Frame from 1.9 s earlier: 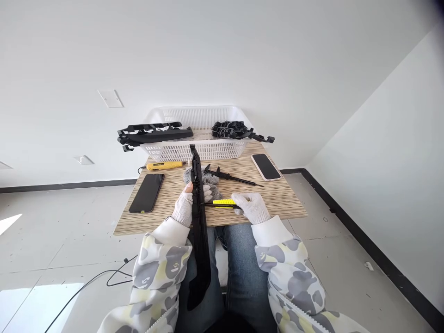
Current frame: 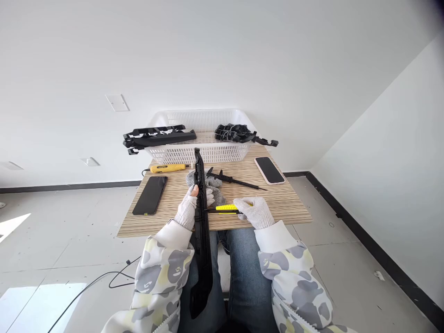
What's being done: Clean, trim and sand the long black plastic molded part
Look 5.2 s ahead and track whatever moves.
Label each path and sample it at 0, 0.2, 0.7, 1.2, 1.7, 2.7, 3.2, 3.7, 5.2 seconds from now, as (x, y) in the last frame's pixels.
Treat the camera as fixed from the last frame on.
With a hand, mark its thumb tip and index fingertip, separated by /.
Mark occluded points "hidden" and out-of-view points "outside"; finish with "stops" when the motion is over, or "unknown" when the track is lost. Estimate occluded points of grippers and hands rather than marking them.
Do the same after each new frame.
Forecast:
yellow and black utility knife: (229, 209) (228, 210) (228, 210) (229, 210) (231, 202) (229, 210) (231, 205) (233, 201) (235, 197)
right hand: (233, 199)/(235, 211) (231, 202)/(233, 213) (230, 208)/(230, 209) (229, 212)/(228, 209) (230, 208)/(229, 207) (230, 211)/(230, 210) (230, 207)/(230, 209) (232, 202)/(232, 203) (238, 196)/(237, 199)

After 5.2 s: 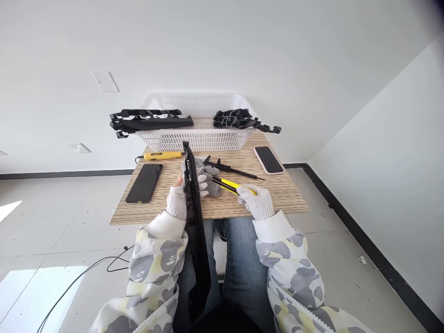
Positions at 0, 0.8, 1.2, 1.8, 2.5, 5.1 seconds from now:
long black plastic molded part: (196, 228) (203, 231) (204, 228) (210, 227) stops
left hand: (186, 172)/(199, 170) (204, 186)/(200, 172) (188, 170)/(196, 172) (199, 174)/(203, 175) (197, 175)/(200, 173) (192, 168)/(194, 169)

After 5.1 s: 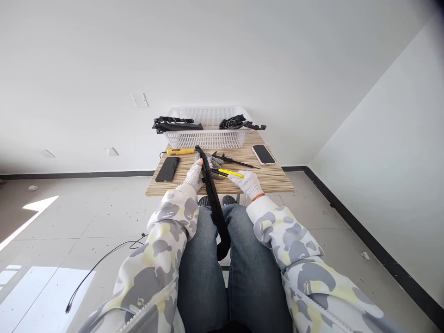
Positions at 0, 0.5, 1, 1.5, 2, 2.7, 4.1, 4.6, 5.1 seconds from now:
yellow and black utility knife: hidden (229, 173) (235, 165) (239, 163) (236, 168) (237, 165) (233, 161) stops
left hand: (203, 156)/(204, 158) (207, 158)/(208, 160) (213, 165)/(212, 160) (219, 163)/(215, 163) (215, 163)/(214, 163) (221, 178)/(216, 168) (220, 177)/(215, 167) unknown

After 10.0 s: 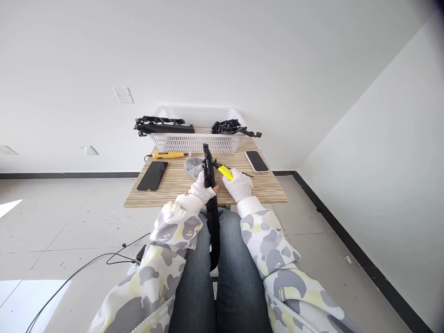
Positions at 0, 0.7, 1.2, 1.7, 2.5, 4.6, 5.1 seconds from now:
yellow and black utility knife: (225, 171) (225, 171) (228, 171) (226, 173) (227, 171) (221, 176) (239, 167)
right hand: (226, 176)/(229, 176) (225, 175)/(230, 177) (229, 175)/(232, 177) (226, 176)/(229, 177) (228, 176)/(231, 177) (223, 176)/(225, 179) (235, 168)/(232, 171)

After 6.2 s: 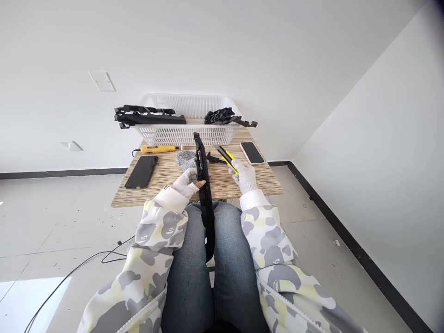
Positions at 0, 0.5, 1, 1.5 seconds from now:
yellow and black utility knife: (230, 161) (227, 165) (222, 169) (220, 170)

